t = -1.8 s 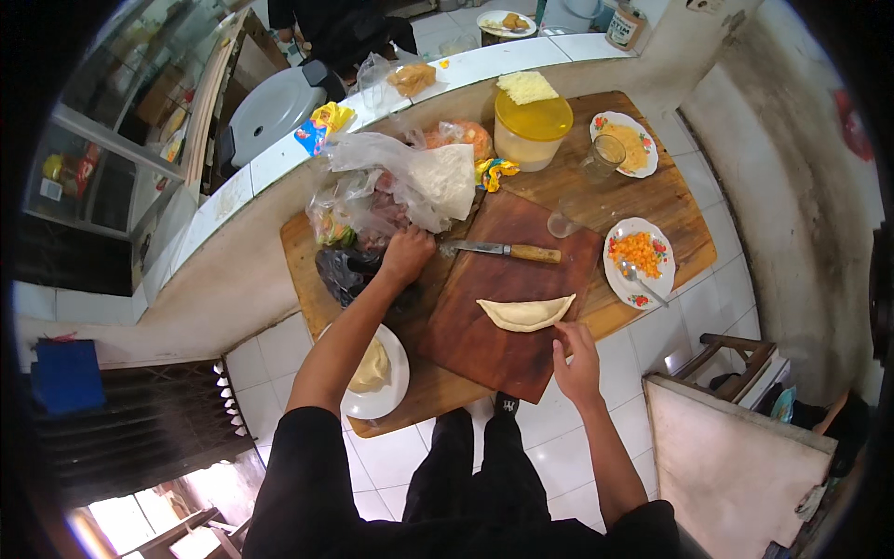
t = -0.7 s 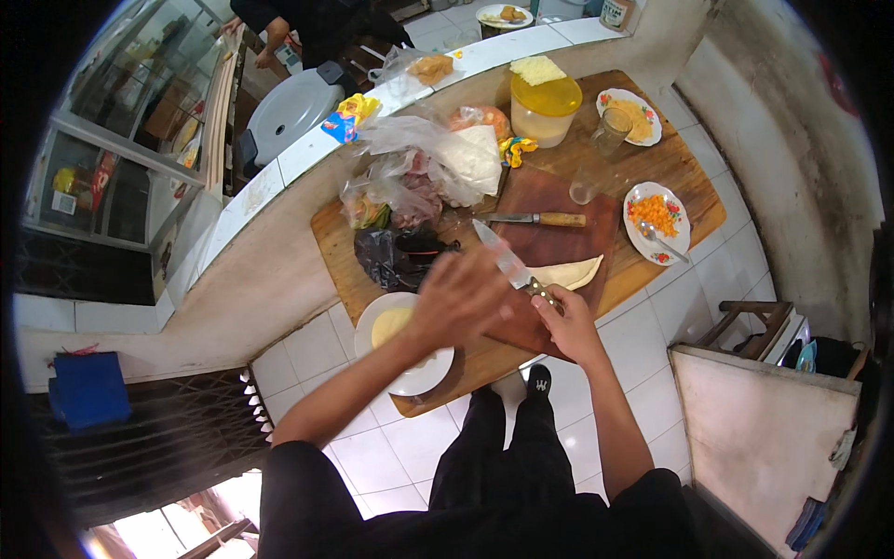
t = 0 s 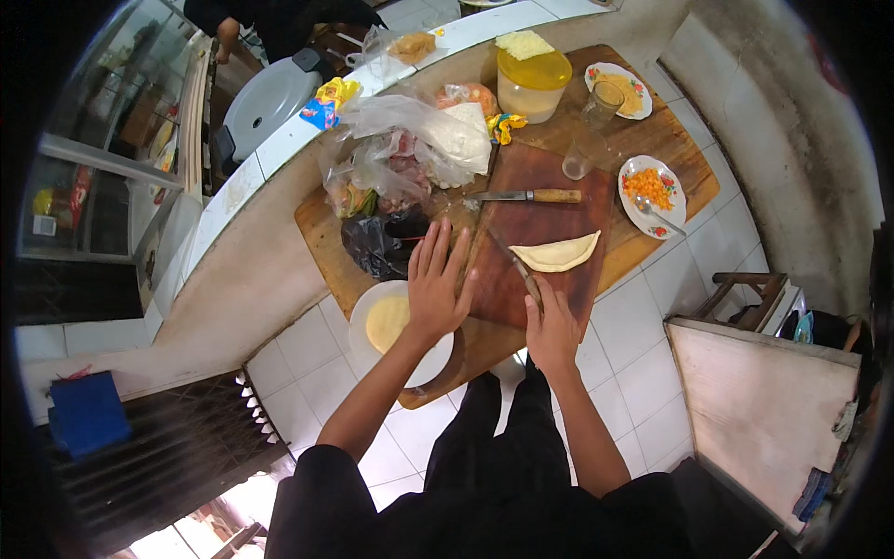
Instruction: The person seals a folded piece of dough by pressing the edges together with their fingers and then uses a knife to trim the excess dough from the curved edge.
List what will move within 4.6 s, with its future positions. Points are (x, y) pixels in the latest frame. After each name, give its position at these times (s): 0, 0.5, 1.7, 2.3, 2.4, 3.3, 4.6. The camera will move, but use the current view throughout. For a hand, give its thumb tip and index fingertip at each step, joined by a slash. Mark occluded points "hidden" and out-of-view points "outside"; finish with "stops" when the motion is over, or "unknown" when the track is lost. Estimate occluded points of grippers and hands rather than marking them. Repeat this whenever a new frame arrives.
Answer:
wide-bladed knife with dark riveted handle: (520, 267) (517, 275) (503, 282) (579, 302) (597, 302) (606, 287) (605, 284)
left hand: (471, 272)/(462, 231) (477, 269)/(458, 233) (483, 280)/(470, 241) (482, 257)/(475, 240) stops
right hand: (525, 300)/(531, 280) (533, 305)/(538, 280) (517, 309)/(522, 287) (576, 333)/(577, 325) (592, 334)/(596, 323) (613, 319)/(617, 294) (614, 320)/(614, 291)

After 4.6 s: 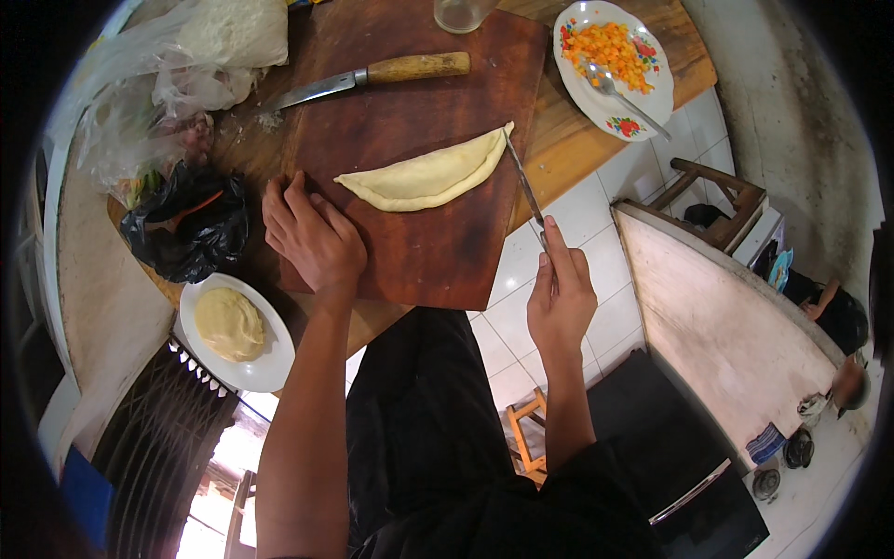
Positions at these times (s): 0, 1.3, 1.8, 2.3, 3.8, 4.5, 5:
wide-bladed knife with dark riveted handle: (532, 205) (536, 210) (528, 214) (524, 219) (506, 233) (498, 240) (501, 245)
right hand: (545, 261)/(547, 219) (547, 269)/(552, 231) (540, 269)/(544, 231) (536, 273)/(542, 237) (515, 287)/(522, 253) (505, 294)/(513, 259) (504, 299)/(517, 264)

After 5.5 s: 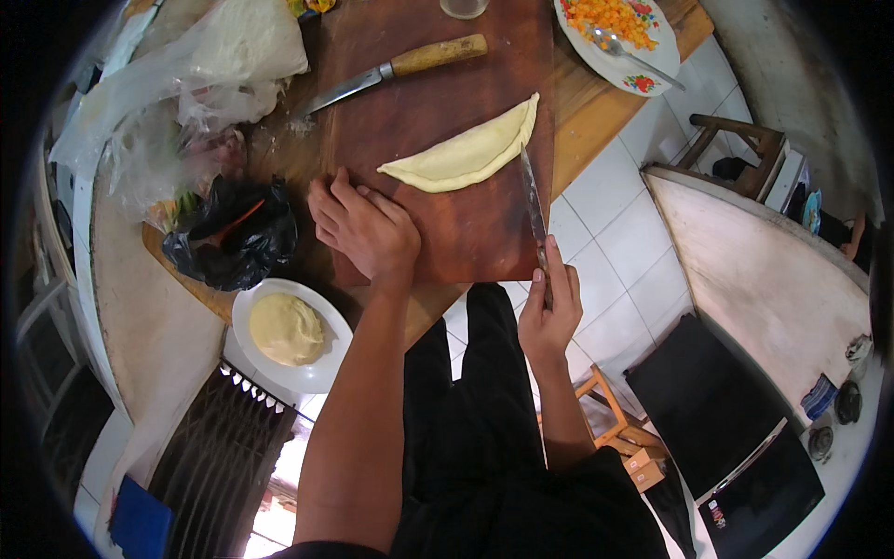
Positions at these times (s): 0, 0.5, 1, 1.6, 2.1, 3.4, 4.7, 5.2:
wide-bladed knife with dark riveted handle: (536, 221) (531, 220) (528, 227) (518, 229) (513, 234) (498, 241) (489, 246) (482, 242)
right hand: (542, 274)/(549, 239) (535, 271)/(543, 234) (533, 280)/(540, 242) (526, 283)/(532, 247) (519, 286)/(526, 251) (503, 298)/(513, 261) (484, 298)/(497, 265) (480, 294)/(492, 258)

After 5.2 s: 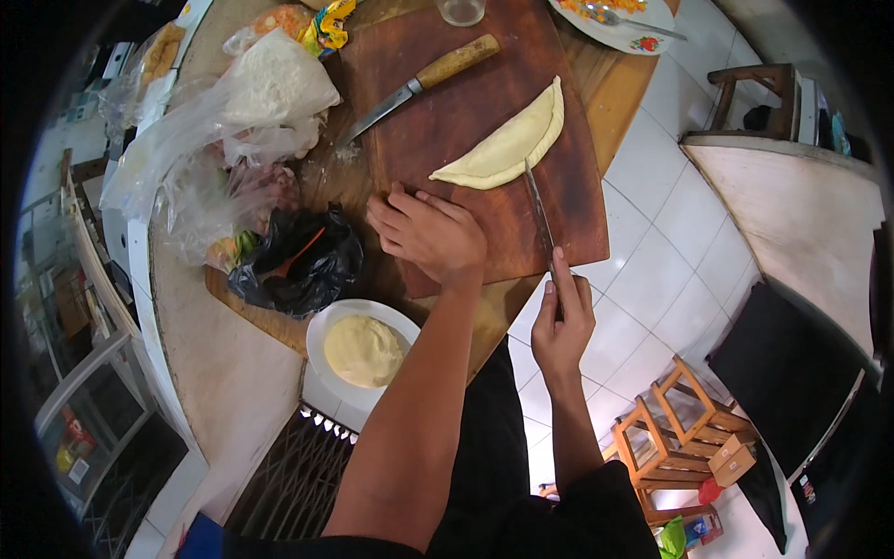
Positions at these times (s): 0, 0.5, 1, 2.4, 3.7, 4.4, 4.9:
left hand: (420, 194)/(393, 185) (420, 195)/(393, 184) (420, 195)/(392, 186) (420, 195)/(391, 185) (421, 191)/(390, 181) (402, 135)/(402, 131) (480, 172)/(444, 137)

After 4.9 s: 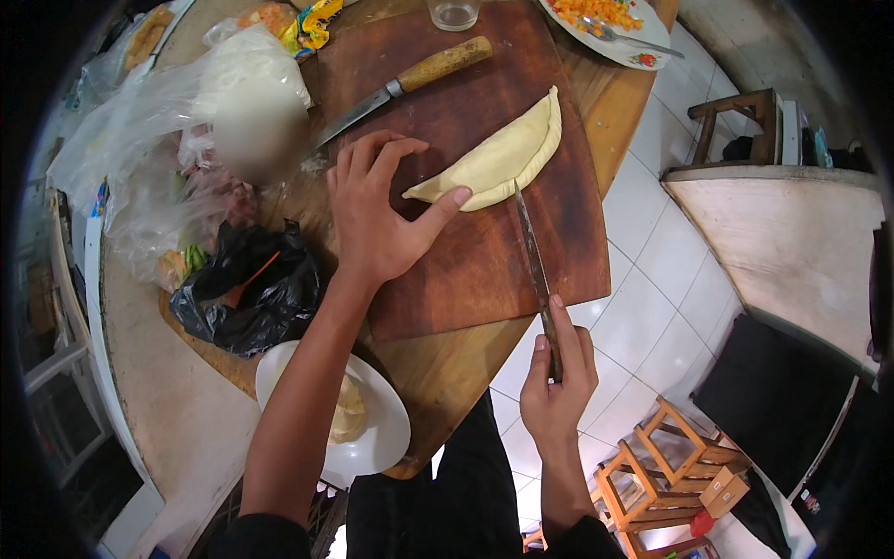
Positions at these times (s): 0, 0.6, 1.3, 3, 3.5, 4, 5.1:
wide-bladed knife with dark riveted handle: (538, 275) (538, 272) (536, 278) (498, 289) (484, 289) (472, 288) (448, 283)
left hand: (459, 195)/(421, 153) (472, 216)/(429, 156) (472, 212)/(432, 157) (450, 210)/(432, 157) (441, 209)/(429, 162) (432, 205)/(430, 164) (401, 192)/(425, 160)
right hand: (545, 343)/(554, 296) (544, 341)/(553, 293) (542, 349)/(552, 297) (498, 362)/(512, 311) (485, 362)/(498, 312) (472, 364)/(483, 314) (455, 355)/(459, 301)

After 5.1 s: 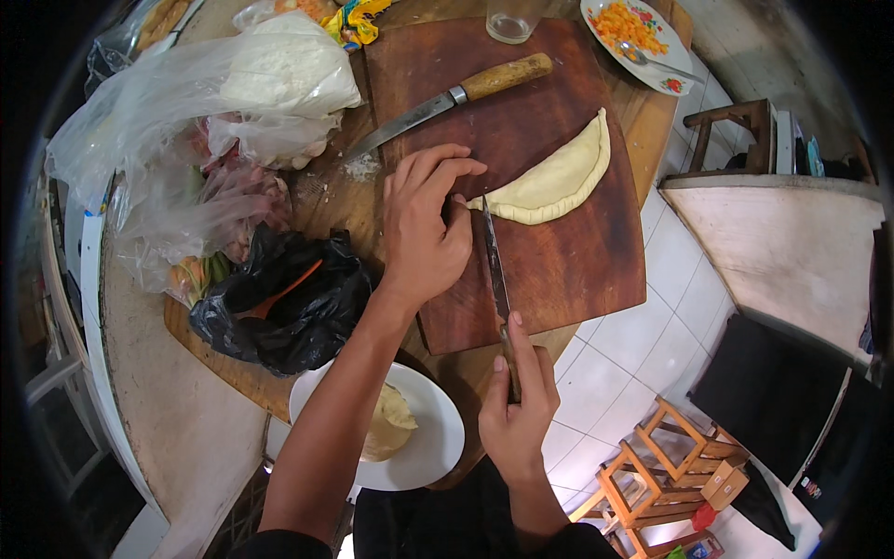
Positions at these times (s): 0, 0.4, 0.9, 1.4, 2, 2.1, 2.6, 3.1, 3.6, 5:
wide-bladed knife with dark riveted handle: (499, 293) (510, 295) (513, 295) (524, 295) (528, 298) (525, 298) (526, 297) (536, 302) (550, 302) (581, 277)
left hand: (451, 201)/(479, 171) (448, 203)/(471, 168) (468, 196)/(474, 171) (476, 199)/(474, 172) (486, 204)/(475, 171) (486, 205)/(475, 171) (484, 204)/(473, 171) (484, 205)/(474, 174) (484, 205)/(472, 172) (414, 191)/(437, 173)
right hand: (503, 364)/(514, 311) (513, 371)/(525, 321) (515, 371)/(525, 320) (523, 366)/(536, 317) (526, 369)/(540, 320) (526, 368)/(540, 320) (527, 367)/(541, 320) (535, 372)/(550, 325) (544, 371)/(560, 326) (584, 336)/(598, 294)

